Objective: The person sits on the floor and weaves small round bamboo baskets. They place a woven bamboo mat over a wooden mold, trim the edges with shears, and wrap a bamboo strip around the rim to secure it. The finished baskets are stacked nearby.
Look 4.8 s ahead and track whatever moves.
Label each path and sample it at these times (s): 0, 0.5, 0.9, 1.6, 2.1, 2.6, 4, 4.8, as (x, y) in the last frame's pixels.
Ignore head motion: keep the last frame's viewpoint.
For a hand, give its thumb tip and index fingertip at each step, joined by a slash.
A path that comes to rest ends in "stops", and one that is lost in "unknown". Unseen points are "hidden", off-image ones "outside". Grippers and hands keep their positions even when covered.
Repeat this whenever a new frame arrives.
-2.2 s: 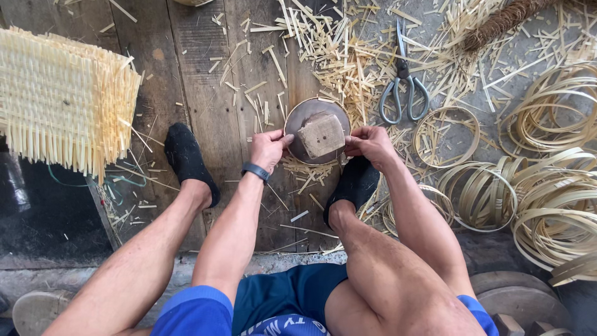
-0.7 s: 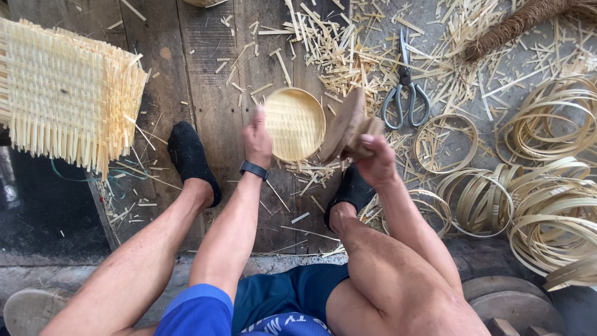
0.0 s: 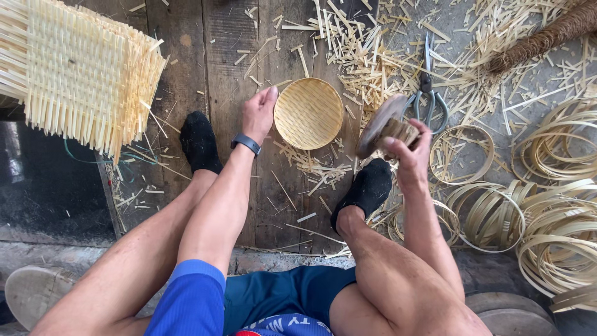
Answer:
round wooden mold with block handle: (388, 128) (415, 97) stops
small round bamboo basket: (309, 114) (313, 123) (314, 124) outside outside outside outside outside
square woven bamboo mat: (75, 73) (75, 73) (75, 73) (75, 73) (75, 73) (75, 73) (54, 49) (197, 60)
left hand: (275, 92)/(272, 89) (286, 113)/(285, 110) (278, 112)/(278, 113) (273, 45)/(282, 34) outside outside (121, 90)/(76, 68) (222, 126)/(230, 109)
right hand: (391, 141)/(415, 119) (358, 128)/(367, 118) (353, 129)/(355, 125) (358, 144)/(360, 141) (356, 141)/(358, 138) (381, 123)/(410, 106) (349, 130)/(345, 131) (371, 115)/(355, 116)

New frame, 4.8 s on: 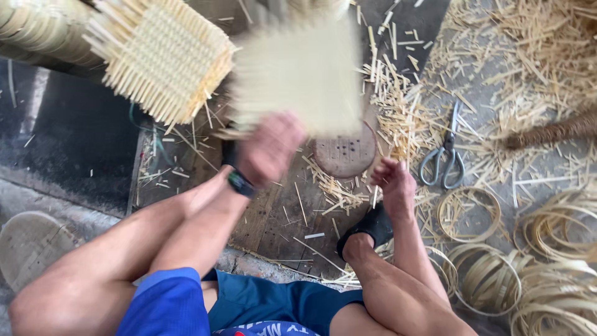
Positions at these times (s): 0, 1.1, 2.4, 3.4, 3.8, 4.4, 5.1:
square woven bamboo mat: (297, 79) (345, 144) (356, 143) stops
thin bamboo ring: (468, 215) (468, 215) (420, 176) (359, 141) (350, 141) (350, 119) (351, 117)
wide bamboo rim ring: hidden hidden (545, 228) (380, 208) (374, 192) (358, 169) (355, 164)
left hand: (279, 137)/(293, 125) (315, 139)/(301, 119) (443, 153)/(447, 165) (388, 115)/(403, 152) (357, 111)/(365, 134) (354, 117)/(338, 125) (347, 113)/(339, 126)
right hand: (398, 163)/(383, 162) (404, 163)/(414, 160) (532, 251)/(531, 246) (368, 167)/(376, 152) (372, 140)/(385, 126) (402, 138)/(406, 165) (397, 133)/(393, 152)

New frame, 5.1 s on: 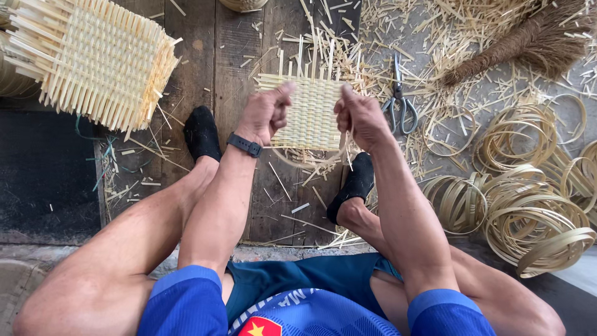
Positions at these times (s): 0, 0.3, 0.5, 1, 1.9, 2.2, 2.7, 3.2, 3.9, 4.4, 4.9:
thin bamboo ring: (294, 93) (308, 112) (307, 116) (308, 114) (308, 116) (306, 117) (314, 118) (312, 120) (312, 117) hidden hidden
wide bamboo rim ring: (310, 135) (310, 122) (307, 118) hidden hidden hidden hidden hidden hidden hidden hidden
left hand: (288, 85)/(284, 100) (276, 95)/(273, 97) (276, 108)/(274, 105) (278, 111)/(272, 108) (278, 109)/(272, 110) (275, 107)/(271, 109) (314, 83)/(313, 79) (310, 81)/(309, 85) (304, 79)/(308, 81) (308, 79)/(307, 84) (285, 92)/(280, 91)
right hand: (341, 94)/(342, 114) (337, 107)/(342, 105) (338, 112)/(342, 102) (340, 111)/(342, 106) (338, 110)/(341, 108) (338, 110)/(341, 107) (311, 143)/(311, 145) (305, 147)/(301, 161) (317, 131)/(319, 144) (320, 76)/(323, 87) (295, 78)/(308, 84)

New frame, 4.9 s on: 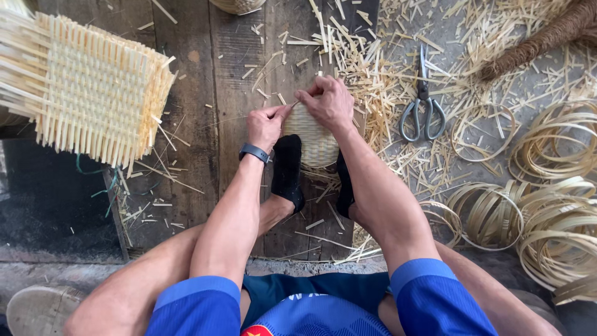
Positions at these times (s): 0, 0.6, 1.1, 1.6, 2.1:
square woven bamboo mat: (312, 135) (334, 123) (312, 139) (319, 133) (314, 133)
metal shears: (423, 96) (423, 96) (414, 109) (409, 132) (370, 146)
left hand: (288, 107)/(284, 105) (327, 120)/(324, 111) (313, 149)/(295, 129) (335, 157)/(330, 115) (331, 156)/(315, 119)
right hand: (297, 96)/(312, 100) (457, 124)/(468, 128) (404, 142)/(423, 129) (390, 153)/(397, 154) (357, 167)/(369, 170)

